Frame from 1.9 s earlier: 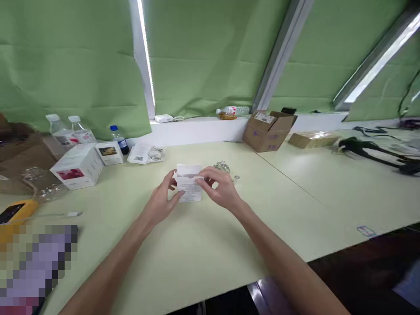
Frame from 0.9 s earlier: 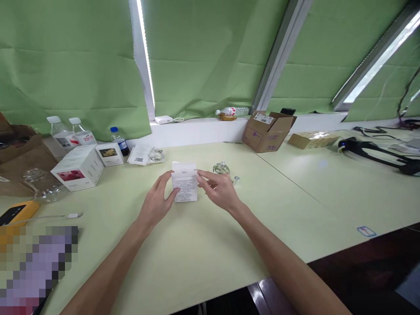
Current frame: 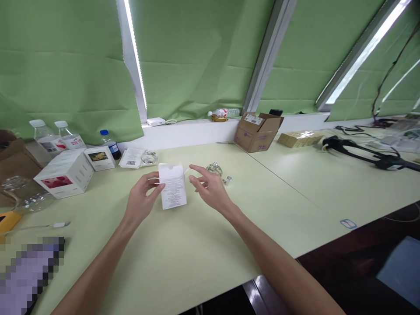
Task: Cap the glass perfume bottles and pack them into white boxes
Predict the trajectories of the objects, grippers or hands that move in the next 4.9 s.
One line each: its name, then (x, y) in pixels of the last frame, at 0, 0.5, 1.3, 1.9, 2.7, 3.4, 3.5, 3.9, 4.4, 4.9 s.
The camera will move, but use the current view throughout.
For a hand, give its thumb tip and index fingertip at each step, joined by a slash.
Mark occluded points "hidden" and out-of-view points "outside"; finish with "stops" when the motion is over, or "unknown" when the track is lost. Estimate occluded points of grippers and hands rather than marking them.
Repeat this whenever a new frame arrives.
small white perfume box: (173, 186) (148, 196) (123, 195) (116, 199) stops
round glass perfume bottle: (215, 171) (215, 171) (211, 172) (172, 193) (164, 187) stops
small spray pump with tube: hidden hidden hidden (222, 181) (198, 185) (180, 188) stops
small silver cap: (229, 179) (229, 179) (229, 179) (229, 179) (229, 179) (229, 179) (229, 179) (220, 181) (206, 183) (191, 186)
left hand: (164, 184)/(162, 176) (139, 186)/(131, 178) (143, 200)/(150, 191) (172, 199)/(174, 190) (162, 192)/(159, 182) (149, 179)/(154, 181) (149, 179)/(154, 183) (152, 181)/(156, 184) (154, 183)/(157, 184) (155, 182)/(158, 184)
right hand: (193, 178)/(189, 167) (207, 171)/(203, 174) (214, 173)/(215, 169) (178, 197)/(174, 187) (229, 181)/(222, 180) (185, 191)/(179, 189) (188, 187)/(184, 183) (223, 172)/(226, 170) (218, 180)/(215, 176) (193, 188)/(188, 182)

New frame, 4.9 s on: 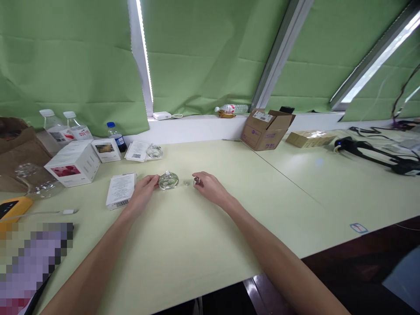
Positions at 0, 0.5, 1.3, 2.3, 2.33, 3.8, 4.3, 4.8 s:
round glass perfume bottle: (169, 181) (169, 181) (172, 186) (175, 188) (176, 188) (180, 191) stops
left hand: (160, 176)/(163, 177) (170, 184)/(166, 176) (172, 190)/(172, 184) (175, 193)/(176, 187) (175, 193)/(176, 187) (181, 195)/(183, 191) stops
right hand: (197, 184)/(192, 177) (189, 187)/(191, 194) (193, 186)/(192, 191) (189, 186)/(189, 187) (189, 185)/(188, 186) (184, 184)/(177, 180) (184, 184)/(177, 182) (182, 183)/(177, 186)

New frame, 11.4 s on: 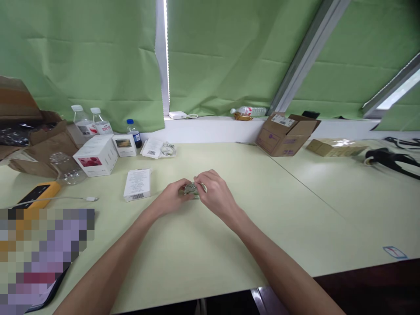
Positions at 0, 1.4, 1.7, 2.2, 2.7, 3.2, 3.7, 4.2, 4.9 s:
right hand: (200, 183)/(195, 188) (200, 183)/(199, 189) (200, 183)/(198, 187) (198, 182)/(200, 188) (198, 182)/(198, 189) (198, 182)/(199, 190) (198, 182)/(198, 191) (198, 184)/(194, 177) (197, 182)/(196, 177)

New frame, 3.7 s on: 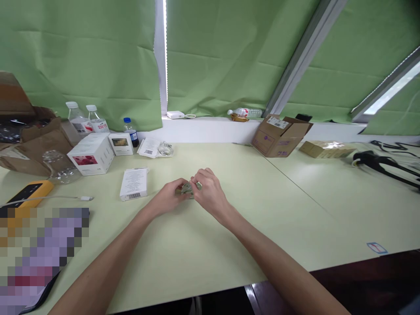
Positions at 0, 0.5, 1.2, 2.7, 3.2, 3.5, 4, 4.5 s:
right hand: (195, 182)/(195, 190) (196, 184)/(191, 177) (195, 181)/(193, 177) (195, 181)/(192, 179) (193, 182)/(196, 184) (195, 182)/(191, 182) (193, 182)/(194, 181) (192, 183)/(195, 182)

